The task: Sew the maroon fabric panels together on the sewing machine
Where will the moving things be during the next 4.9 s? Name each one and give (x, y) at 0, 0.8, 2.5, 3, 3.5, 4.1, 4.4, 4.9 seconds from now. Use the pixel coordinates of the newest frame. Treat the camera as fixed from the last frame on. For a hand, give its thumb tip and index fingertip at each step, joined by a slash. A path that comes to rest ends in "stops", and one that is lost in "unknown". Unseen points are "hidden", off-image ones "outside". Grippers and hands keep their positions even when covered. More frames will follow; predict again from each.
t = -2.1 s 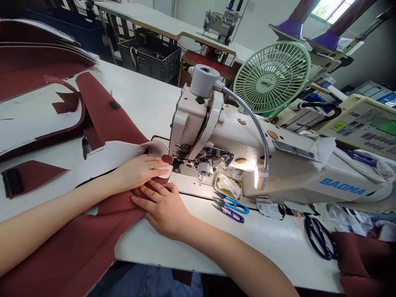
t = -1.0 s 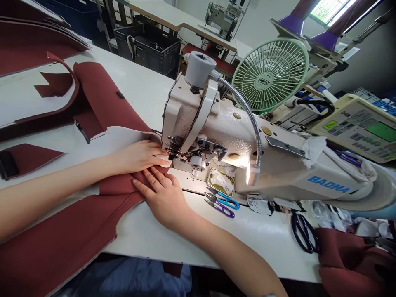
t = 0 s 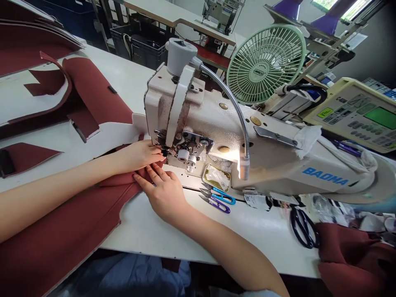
maroon fabric panels with white backing: (121, 181) (124, 179) (126, 194) (125, 189) (125, 198) (130, 194) stops
left hand: (158, 158)/(159, 162) (159, 159)/(160, 161) (150, 165)/(154, 170) (150, 159)/(157, 164) (152, 172)/(159, 170) (155, 164)/(160, 165) (156, 164)/(159, 166) (156, 165)/(156, 169)
right hand: (146, 187)/(135, 175) (148, 184)/(145, 169) (154, 181)/(154, 170) (162, 174)/(161, 166) (153, 199)/(151, 201) (161, 191)/(159, 192) (161, 190)/(159, 191) (161, 193)/(154, 185)

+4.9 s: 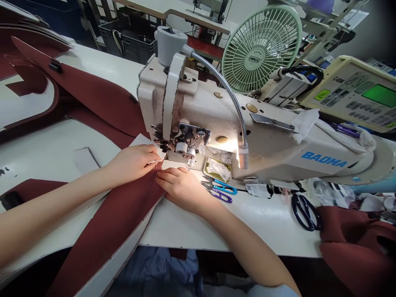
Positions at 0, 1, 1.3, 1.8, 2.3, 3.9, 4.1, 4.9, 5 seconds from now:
maroon fabric panels with white backing: (134, 191) (138, 193) (135, 189) (122, 182) (115, 186) (121, 180) (115, 145) stops
left hand: (156, 161)/(157, 165) (152, 162)/(158, 165) (155, 156)/(158, 161) (156, 155)/(155, 160) (154, 160)/(155, 164) (143, 158)/(154, 158) (145, 171)/(149, 172) (153, 160)/(160, 161) (150, 159)/(158, 160)
right hand: (163, 188)/(156, 181) (166, 182)/(159, 176) (165, 174)/(160, 167) (159, 170)/(157, 167) (151, 175)/(149, 167) (135, 193)/(132, 180) (117, 207)/(116, 198) (129, 196)/(126, 184) (134, 196)/(130, 184)

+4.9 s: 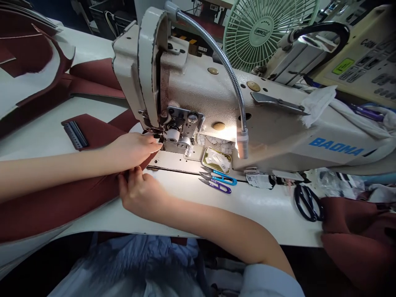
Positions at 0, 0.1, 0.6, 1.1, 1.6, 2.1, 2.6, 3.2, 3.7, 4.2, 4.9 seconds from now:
maroon fabric panels with white backing: (108, 134) (108, 133) (120, 128) (118, 134) (119, 130) (123, 126) (122, 123) (130, 124) (87, 54) stops
left hand: (150, 150)/(157, 151) (146, 149)/(155, 150) (149, 155)/(152, 155) (150, 149)/(152, 152) (146, 156)/(151, 158) unknown
right hand: (125, 187)/(122, 175) (130, 186)/(126, 174) (150, 179)/(145, 174) (147, 181)/(144, 168) (148, 181)/(147, 167) (149, 176)/(148, 164) (151, 178)/(147, 167) (150, 190)/(143, 177) (153, 179)/(150, 174) (148, 174)/(147, 167) (156, 170)/(154, 173)

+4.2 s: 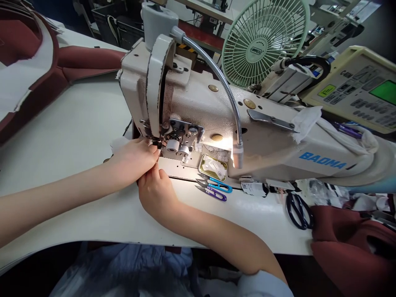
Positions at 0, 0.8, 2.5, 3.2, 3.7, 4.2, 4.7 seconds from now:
maroon fabric panels with white backing: (90, 61) (90, 59) (58, 43) (60, 40) (56, 75) (52, 129) (70, 133)
right hand: (144, 181)/(142, 173) (152, 176)/(149, 179) (161, 163)/(154, 154) (157, 163)/(149, 160) (153, 172)/(149, 167) (209, 195)/(208, 184) (215, 197)/(213, 193)

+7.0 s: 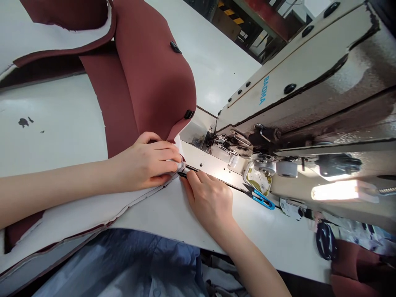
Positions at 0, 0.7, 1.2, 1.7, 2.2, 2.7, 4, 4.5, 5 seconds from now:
maroon fabric panels with white backing: (136, 120) (135, 119) (136, 119) (135, 120) (135, 121) (133, 120) (130, 114) stops
purple thread snips: (183, 175) (181, 176) (180, 177) (181, 176) (179, 175) (199, 175) (182, 166) stops
left hand: (173, 169)/(176, 172) (170, 168)/(176, 172) (169, 168)/(175, 173) (170, 169)/(177, 173) (169, 169)/(174, 173) (170, 172)/(170, 171) (172, 157)/(165, 159) stops
right hand: (187, 176)/(192, 186) (184, 177)/(190, 186) (183, 179)/(190, 189) (185, 178)/(190, 187) (185, 177)/(189, 186) (188, 176)/(191, 166) (175, 163)/(178, 168) stops

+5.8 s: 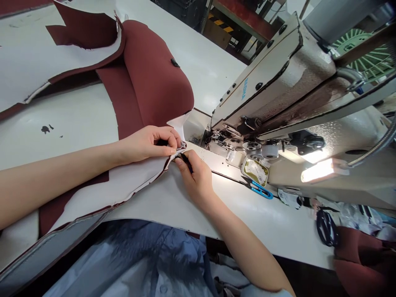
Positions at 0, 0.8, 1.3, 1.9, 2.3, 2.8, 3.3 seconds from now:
purple thread snips: (187, 162) (197, 164) (198, 163) (200, 161) (200, 162) stops
left hand: (175, 151)/(169, 156) (176, 157)/(171, 158) (176, 161)/(173, 163) stops
right hand: (178, 159)/(180, 165) (184, 158)/(184, 166) (178, 165)/(186, 168) (187, 159)/(184, 163) (184, 163)/(186, 166) stops

